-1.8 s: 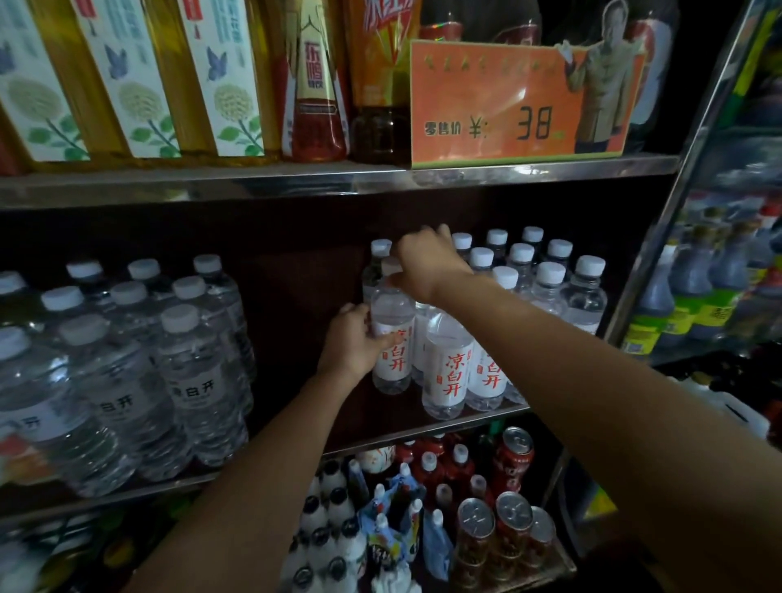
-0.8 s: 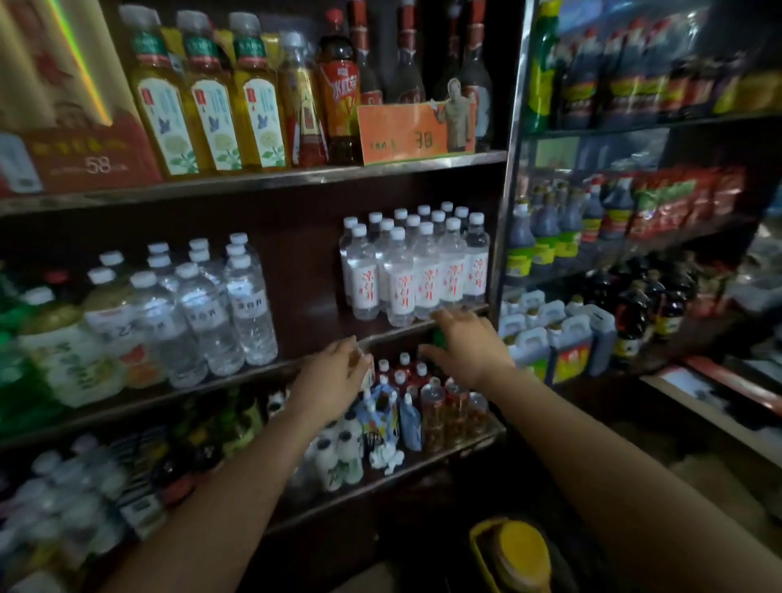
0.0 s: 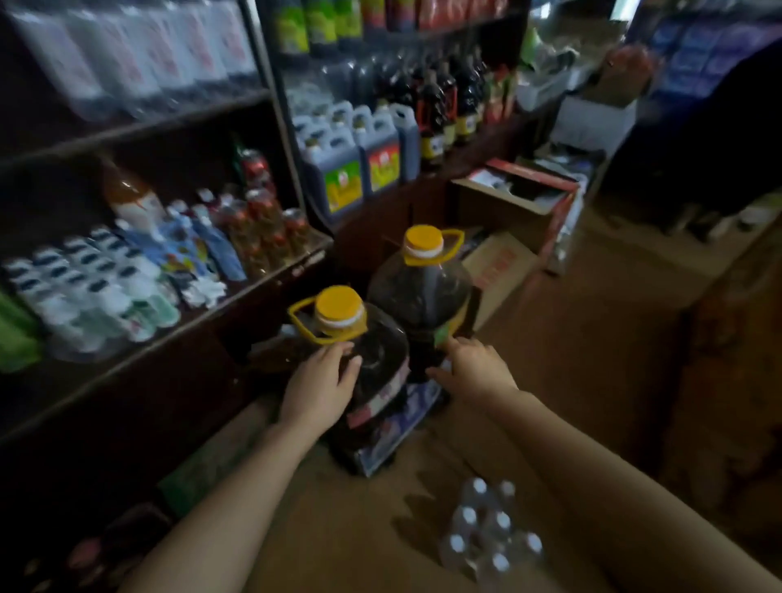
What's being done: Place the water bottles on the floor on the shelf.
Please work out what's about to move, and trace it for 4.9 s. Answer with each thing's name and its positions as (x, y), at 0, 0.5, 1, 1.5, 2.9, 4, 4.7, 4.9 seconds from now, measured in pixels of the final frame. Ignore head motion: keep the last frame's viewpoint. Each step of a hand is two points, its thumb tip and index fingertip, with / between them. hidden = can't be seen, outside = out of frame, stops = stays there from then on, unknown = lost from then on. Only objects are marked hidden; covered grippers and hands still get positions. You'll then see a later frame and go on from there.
water bottle with red lettering: (473, 500) (473, 500) (475, 498) (479, 436) outside (39, 18) (37, 18) (43, 26)
left hand: (358, 354)/(352, 343) (422, 466)/(419, 457) (414, 484)/(409, 473) (443, 432)/(429, 400) outside outside outside outside
right hand: (427, 366)/(438, 348) (479, 496)/(482, 469) (474, 489)/(477, 481) (471, 405)/(490, 403) outside/(11, 76) (80, 82)/(96, 65) (86, 86)/(98, 86) (70, 60)/(85, 63)

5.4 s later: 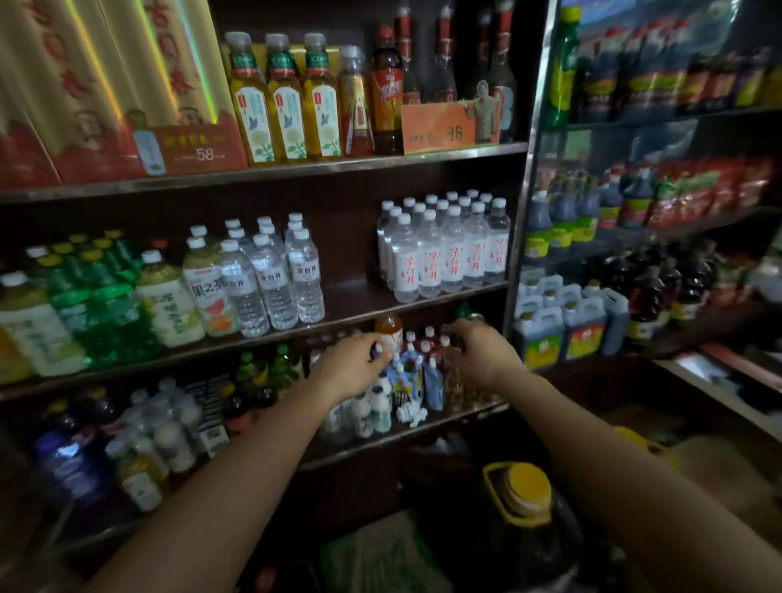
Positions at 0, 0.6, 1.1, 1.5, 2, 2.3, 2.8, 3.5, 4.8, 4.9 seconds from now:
water bottle with red lettering: outside outside outside outside outside outside (613, 504) (418, 326) (371, 248) (369, 246)
left hand: (393, 348)/(380, 332) (554, 496)/(535, 466) outside outside outside outside (610, 540)/(580, 476) (426, 352)/(409, 324) (375, 258)/(363, 242) (374, 257)/(362, 240)
right hand: (440, 348)/(448, 328) (629, 565)/(641, 516) outside outside outside outside (611, 436)/(624, 408) (405, 281)/(416, 277) (364, 206)/(360, 197) (365, 201)/(361, 198)

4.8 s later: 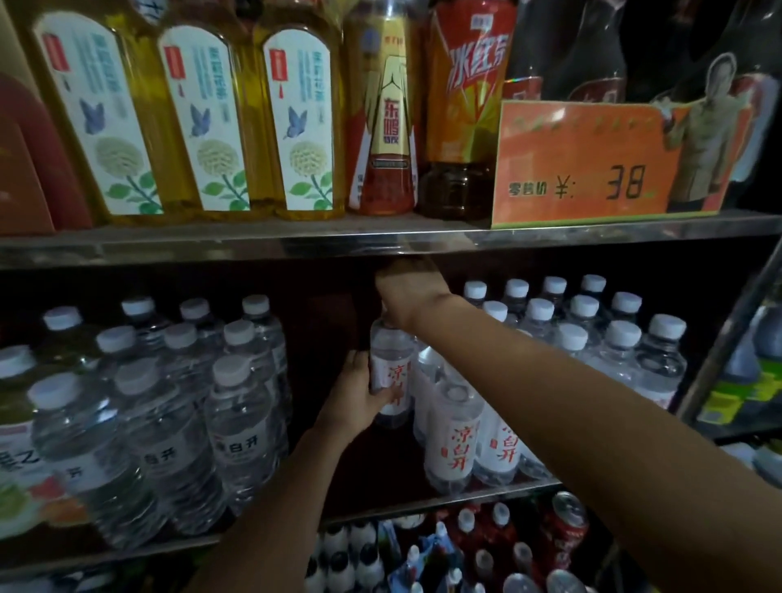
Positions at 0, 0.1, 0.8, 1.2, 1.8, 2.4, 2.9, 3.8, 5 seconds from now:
water bottle with red lettering: (392, 370) (390, 365) (384, 341) stops
left hand: (398, 388)/(382, 349) (396, 383)/(380, 345) (369, 392)/(350, 342) outside/(337, 524) unknown
right hand: (389, 301)/(384, 278) (390, 290)/(385, 280) (419, 351)/(421, 336) outside/(526, 565) unknown

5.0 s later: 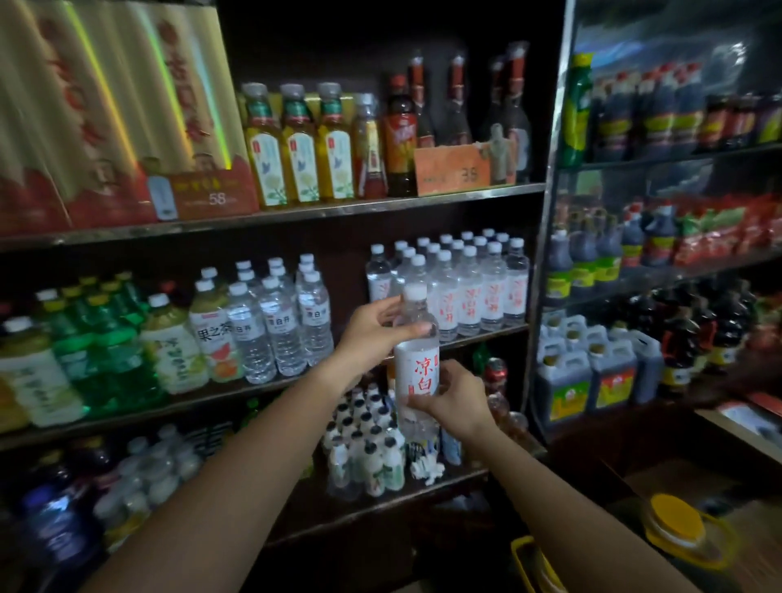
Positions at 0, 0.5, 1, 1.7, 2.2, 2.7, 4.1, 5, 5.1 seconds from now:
water bottle with red lettering: (417, 362) (391, 311) (387, 305) (387, 297) (383, 286) stops
left hand: (427, 326)/(417, 298) (397, 283)/(394, 276) (392, 278)/(387, 274) (385, 269)/(380, 263) (386, 305)/(380, 304) (429, 420)/(409, 407) outside outside outside
right hand: (404, 399)/(426, 375) (382, 338)/(394, 323) (384, 325)/(396, 323) (379, 336)/(385, 322) (402, 341)/(411, 332) (485, 436)/(512, 408) outside outside outside

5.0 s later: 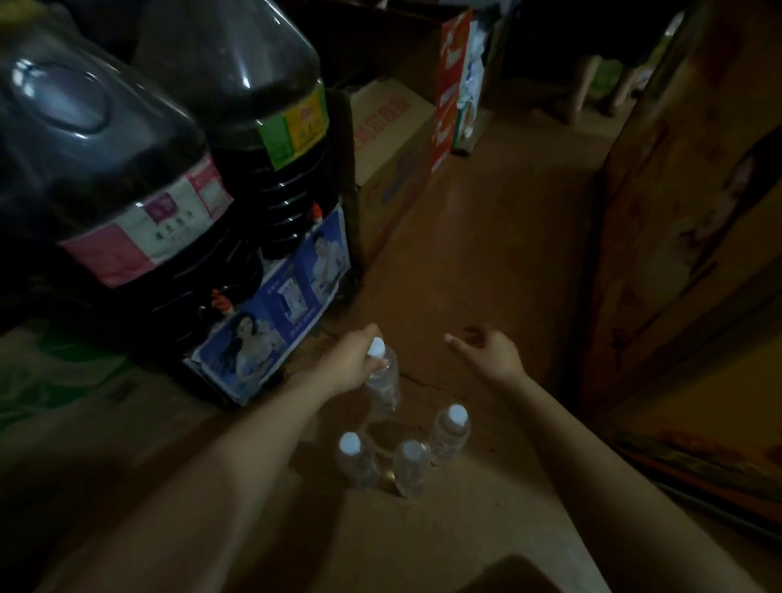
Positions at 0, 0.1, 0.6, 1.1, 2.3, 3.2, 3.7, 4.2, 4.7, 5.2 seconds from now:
water bottle with red lettering: (382, 374) (367, 350) outside hidden hidden hidden hidden hidden hidden hidden
left hand: (388, 361)/(382, 350) (372, 330)/(364, 319) outside unknown
right hand: (443, 336)/(464, 330) (417, 330)/(440, 312) (243, 150)/(252, 63) unknown

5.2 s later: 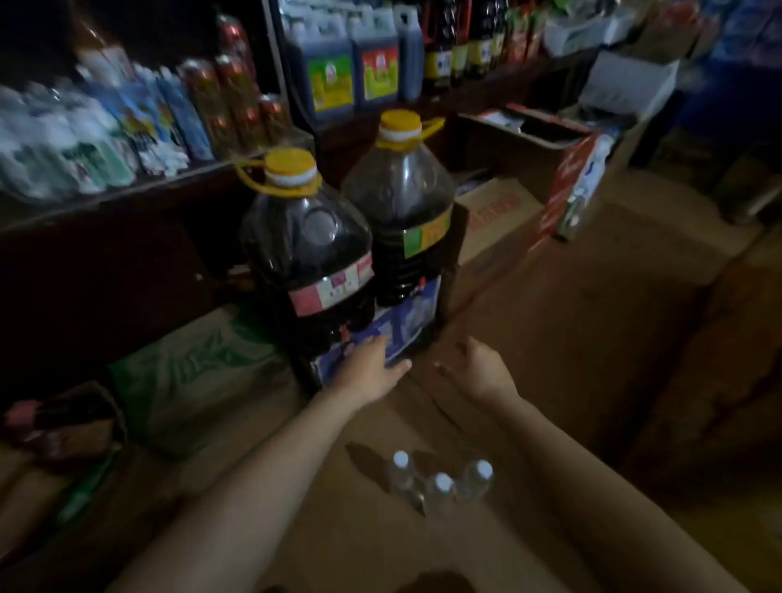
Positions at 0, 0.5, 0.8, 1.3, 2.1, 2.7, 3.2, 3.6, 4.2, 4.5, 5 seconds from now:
water bottle with black lettering: (403, 474) (407, 478) (402, 481) (342, 396) outside outside outside outside outside outside outside
left hand: (410, 358)/(391, 333) (402, 472)/(405, 445) (398, 468)/(394, 453) (345, 376)/(336, 373) outside outside outside outside outside outside outside
right hand: (434, 362)/(457, 348) (420, 444)/(435, 421) (417, 446)/(432, 423) (367, 434)/(380, 377) outside outside outside outside outside outside outside

